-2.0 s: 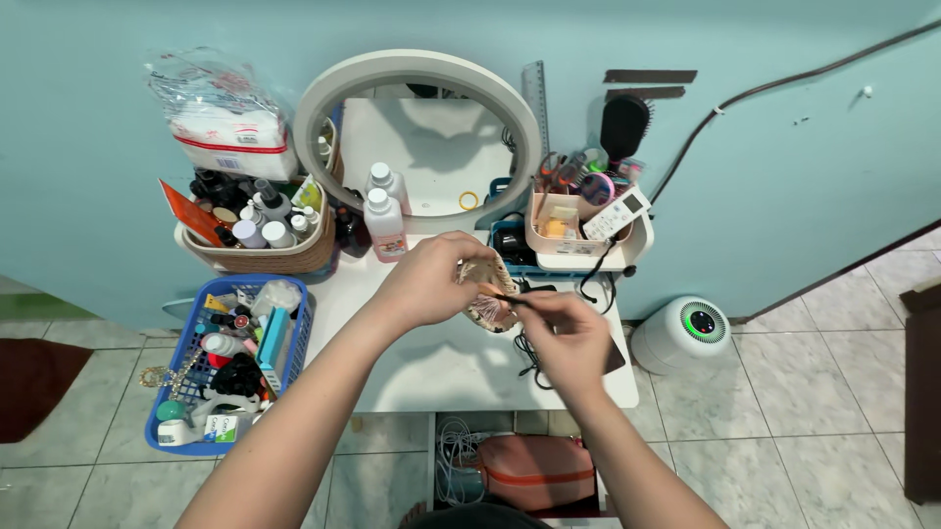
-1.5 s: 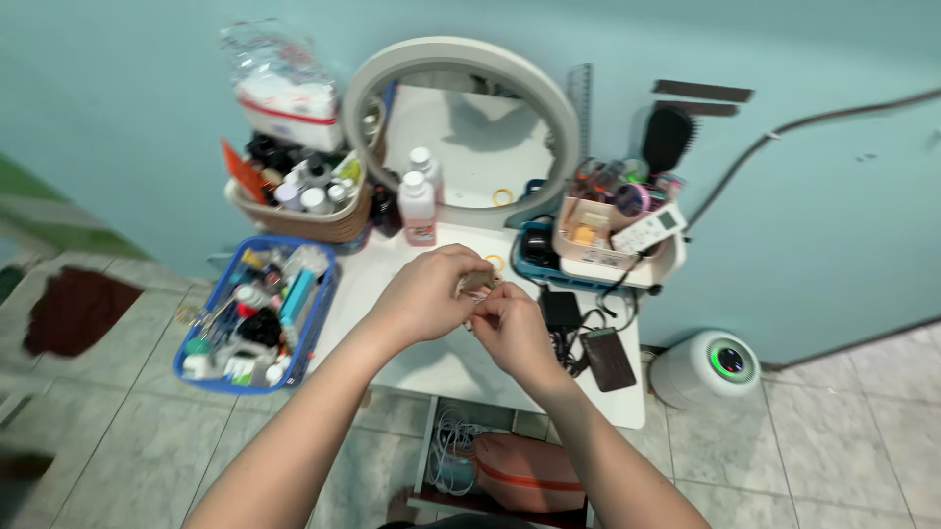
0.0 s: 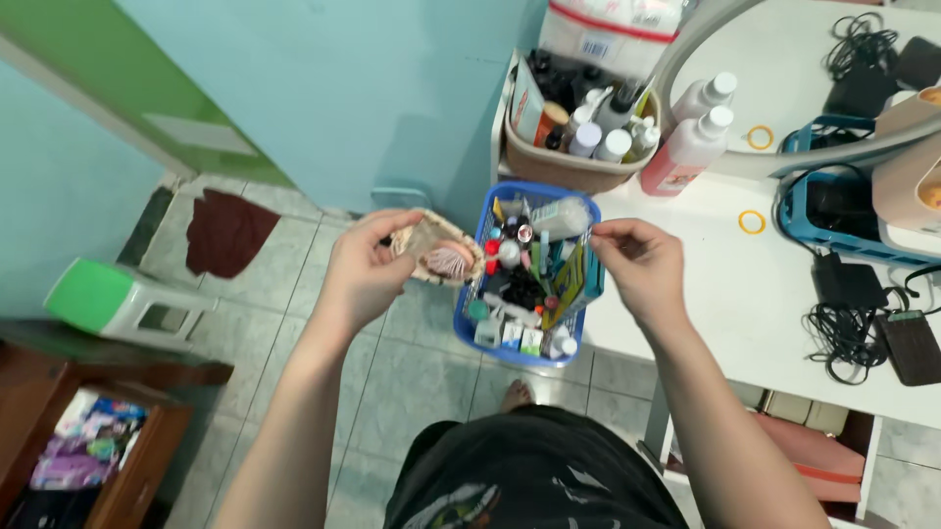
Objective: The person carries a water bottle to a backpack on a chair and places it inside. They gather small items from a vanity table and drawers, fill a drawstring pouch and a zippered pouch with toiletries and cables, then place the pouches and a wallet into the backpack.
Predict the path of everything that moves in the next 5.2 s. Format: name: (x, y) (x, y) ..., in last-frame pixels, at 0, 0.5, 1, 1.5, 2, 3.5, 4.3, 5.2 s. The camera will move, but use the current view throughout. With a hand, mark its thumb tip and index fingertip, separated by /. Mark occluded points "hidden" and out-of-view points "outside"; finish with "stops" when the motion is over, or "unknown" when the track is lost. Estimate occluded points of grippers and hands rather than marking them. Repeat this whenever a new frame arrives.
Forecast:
cream patterned drawstring pouch: (438, 250) (414, 217) (438, 201) (459, 200) (473, 197) (422, 184) (441, 200) (443, 205)
silver lip tube with dark red end: (525, 232) (531, 223) (539, 210) (551, 192) (563, 190) hidden (424, 202) (424, 206)
left hand: (408, 257)/(421, 217) (395, 219)/(407, 184) (416, 202)/(435, 167) (438, 199)/(460, 166) (446, 194)/(476, 159) (395, 179)/(423, 148) (413, 202)/(445, 171) (421, 203)/(447, 172)
right hand: (594, 241)/(595, 233) (538, 237)/(535, 220) (528, 256)/(543, 240) (548, 215)/(588, 202) (610, 201)/(609, 193) (646, 220)/(646, 217) (548, 281)/(559, 257) (528, 275)/(539, 270)

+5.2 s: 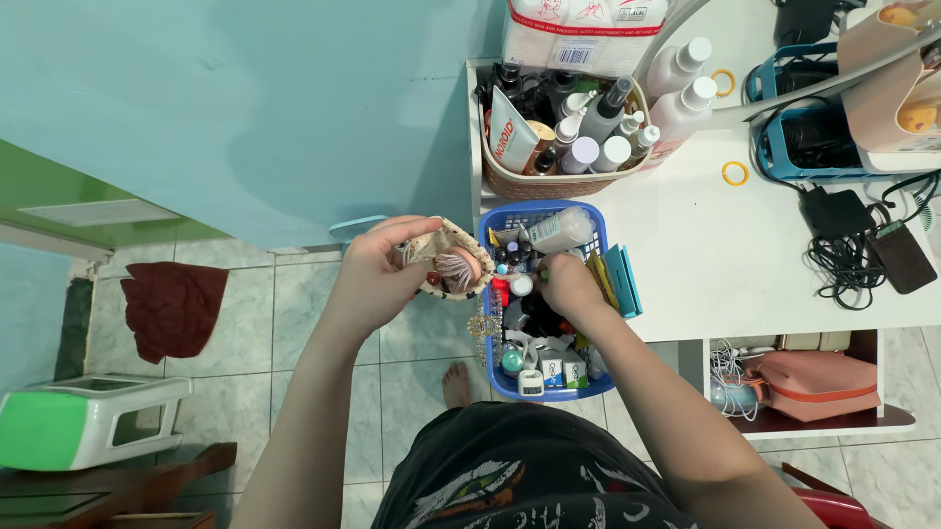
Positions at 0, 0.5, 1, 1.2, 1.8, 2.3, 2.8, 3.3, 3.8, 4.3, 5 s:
cream patterned drawstring pouch: (445, 260) (458, 254) (466, 255) (474, 256) (459, 255) (468, 267) (472, 266) (456, 267) (441, 262) (457, 264) (463, 260)
silver lip tube with dark red end: (434, 278) (442, 272) (451, 273) (456, 275) hidden hidden hidden hidden hidden hidden hidden
light blue lip balm tube: hidden hidden (584, 197) (579, 188) (464, 268) (450, 268) (452, 268) (449, 267) stops
green lip balm tube: hidden hidden hidden hidden hidden hidden hidden (466, 262) (451, 271) (438, 279) (441, 277)
left hand: (421, 265)/(440, 223) (429, 261)/(451, 221) (434, 259)/(463, 216) (439, 263)/(469, 219) (448, 272)/(482, 224) (433, 272)/(465, 224) (434, 271)/(466, 223) (435, 266)/(467, 220) (429, 267)/(461, 220) stops
right hand: (532, 281)/(541, 272) (541, 271)/(538, 260) (626, 187)/(606, 206) (624, 213)/(624, 200) (458, 276)/(471, 264) (546, 259)/(547, 253) (561, 241)/(564, 230) (480, 280)/(486, 253) (448, 268)/(447, 253) (542, 275)/(543, 274) (594, 216)/(601, 195)

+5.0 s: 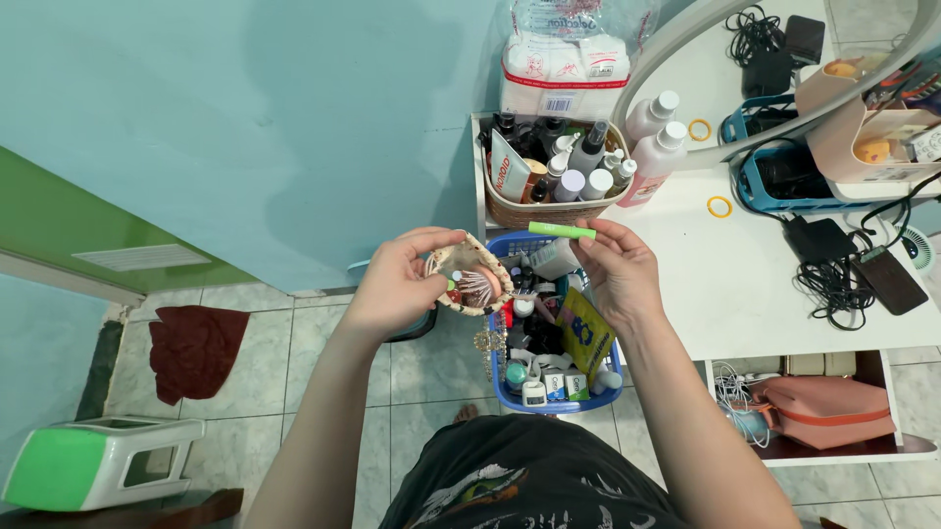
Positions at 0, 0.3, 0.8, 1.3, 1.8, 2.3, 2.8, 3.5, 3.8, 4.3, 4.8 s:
cream patterned drawstring pouch: (469, 275) (479, 272) (453, 264) (465, 272) (465, 278) (469, 272) (477, 272) (467, 260) (470, 256) (431, 260) (430, 262)
light blue lip balm tube: (457, 275) (467, 272) (462, 274) (456, 276) (455, 280) (457, 272) (458, 269) (460, 265) (460, 264) (424, 265) (422, 266)
green lip balm tube: (450, 285) (459, 281) (452, 284) (444, 287) (444, 289) (448, 278) (456, 278) (467, 273) (452, 272) (416, 274) (415, 274)
green lip balm tube: (562, 231) (551, 233) (500, 254) (445, 276) (445, 279) (447, 271) (457, 270) (452, 262) (451, 260) (413, 264) (412, 264)
pink lip balm tube: (545, 309) (545, 309) (545, 309) (545, 309) (556, 267) (566, 224) (507, 254) (472, 252) (459, 251) (421, 254) (419, 256)
left hand: (439, 282)/(465, 239) (447, 275)/(475, 233) (448, 274)/(477, 236) (429, 277)/(458, 238) (429, 282)/(457, 243) (439, 275)/(465, 237) (447, 272)/(474, 234) (454, 261)/(480, 226) (441, 260)/(466, 223) (399, 269)/(420, 229) (401, 274)/(420, 233)
right hand: (586, 240)/(591, 222) (581, 243)/(583, 230) (459, 280)/(460, 272) (536, 236)/(530, 224) (542, 303)/(533, 293) (587, 236)/(594, 220) (527, 258)/(531, 247) (478, 254)/(478, 241) (565, 207)/(559, 198) (603, 272)/(597, 269) (536, 319)/(531, 297)

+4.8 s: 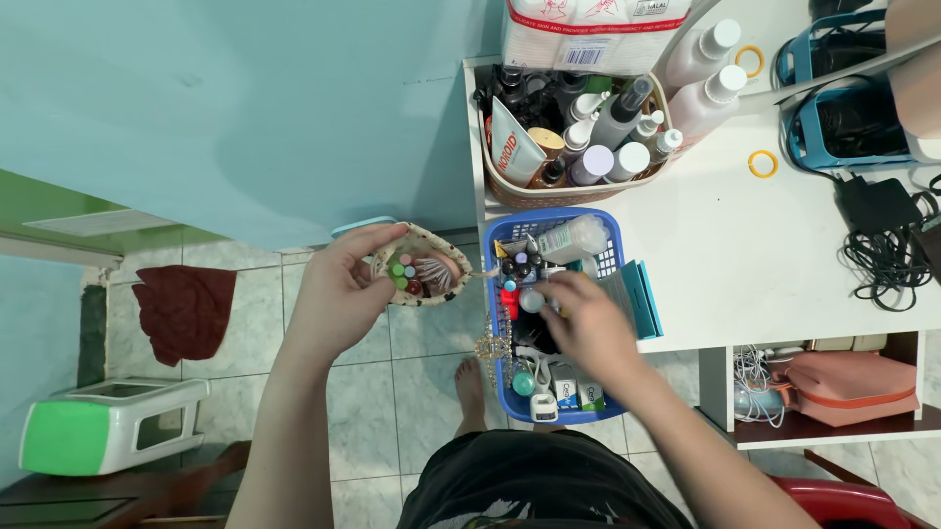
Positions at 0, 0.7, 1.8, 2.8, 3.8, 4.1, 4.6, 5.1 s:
cream patterned drawstring pouch: (419, 266) (418, 263) (418, 270) (433, 275) (448, 279) (453, 287) (457, 290) (472, 282)
light blue lip balm tube: (410, 272) (408, 269) (408, 276) (422, 282) (434, 285) (440, 294) (439, 293) (454, 287)
green lip balm tube: (401, 282) (399, 279) (399, 287) (413, 291) (424, 294) (430, 304) (429, 299) (443, 302)
green lip balm tube: (397, 270) (396, 267) (395, 274) (410, 278) (422, 281) (428, 290) (428, 288) (442, 290)
pink lip balm tube: (406, 260) (403, 257) (404, 264) (419, 268) (430, 272) (438, 281) (436, 282) (451, 275)
yellow sachet: (600, 329) (600, 329) (600, 329) (627, 285) (588, 298) (590, 289) (573, 285) (578, 326)
flat teal box: (638, 300) (638, 300) (638, 300) (669, 259) (621, 340) stops
left hand: (385, 283)/(405, 230) (382, 281)/(402, 228) (377, 283)/(401, 230) (392, 288)/(421, 235) (412, 290)/(437, 239) (419, 296)/(447, 246) (432, 290)/(455, 246) (438, 290)/(472, 242)
right hand: (546, 315)/(540, 290) (540, 316)/(527, 291) (655, 260)/(648, 235) (649, 297)/(683, 287) (579, 348)/(577, 346) (580, 334)/(579, 331) (574, 343)/(572, 311) (654, 269)/(655, 258)

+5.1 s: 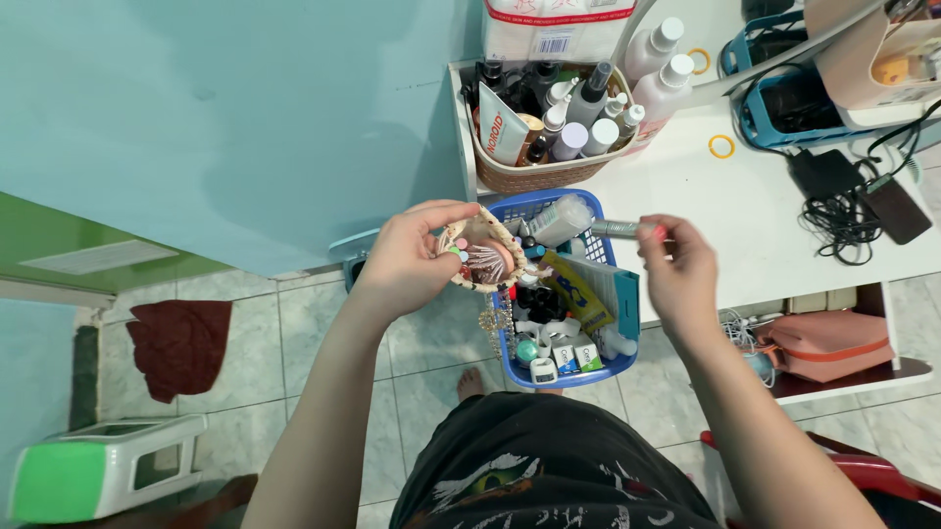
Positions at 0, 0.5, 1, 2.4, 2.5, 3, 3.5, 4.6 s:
cream patterned drawstring pouch: (479, 250) (486, 256) (478, 247) (573, 205) (574, 196) (570, 192) (566, 160) (816, 331)
silver lip tube with bright pink end: (628, 231) (577, 211) (482, 256) hidden hidden hidden hidden hidden
left hand: (450, 259)/(477, 215) (456, 260)/(489, 220) (478, 262)/(510, 218) (511, 213)/(510, 209) (514, 188)/(512, 188) (430, 190)/(422, 186) outside/(468, 40) (771, 315)/(822, 303)
right hand: (639, 231)/(639, 224) (611, 229)/(614, 213) (479, 265)/(490, 250) (640, 169)/(639, 162) (645, 161)/(643, 156) (775, 80)/(767, 87) (756, 82)/(738, 100) (940, 339)/(917, 305)

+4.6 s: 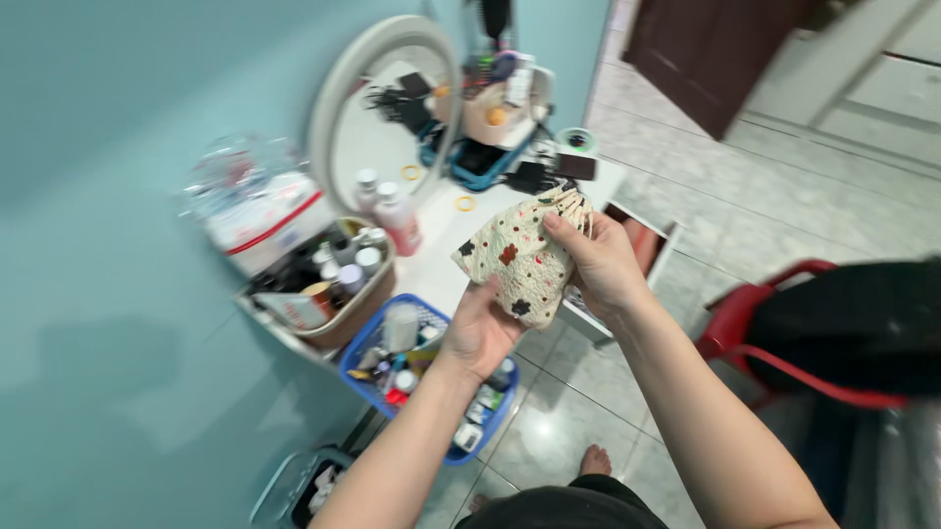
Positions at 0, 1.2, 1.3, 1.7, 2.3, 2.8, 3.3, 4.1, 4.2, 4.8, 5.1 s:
cream patterned drawstring pouch: (522, 257) (898, 376) (903, 386) (853, 398) hidden hidden hidden hidden hidden hidden hidden
left hand: (487, 270)/(518, 241) (862, 350)/(854, 349) (835, 348)/(826, 346) (802, 368)/(818, 371) (799, 359)/(814, 349) (816, 359)/(828, 353) (843, 303)/(836, 278) (629, 273)/(617, 260) (614, 274)/(601, 262) (576, 267)/(562, 267) (575, 260)/(558, 266)
right hand: (552, 218)/(547, 210) (940, 385)/(928, 373) (938, 395)/(933, 390) (869, 399)/(877, 408) (832, 346)/(837, 353) (838, 315)/(825, 316) (834, 318)/(813, 315) (646, 253)/(633, 254) (633, 251)/(618, 253) (597, 222)/(586, 216) (596, 233)/(585, 223)

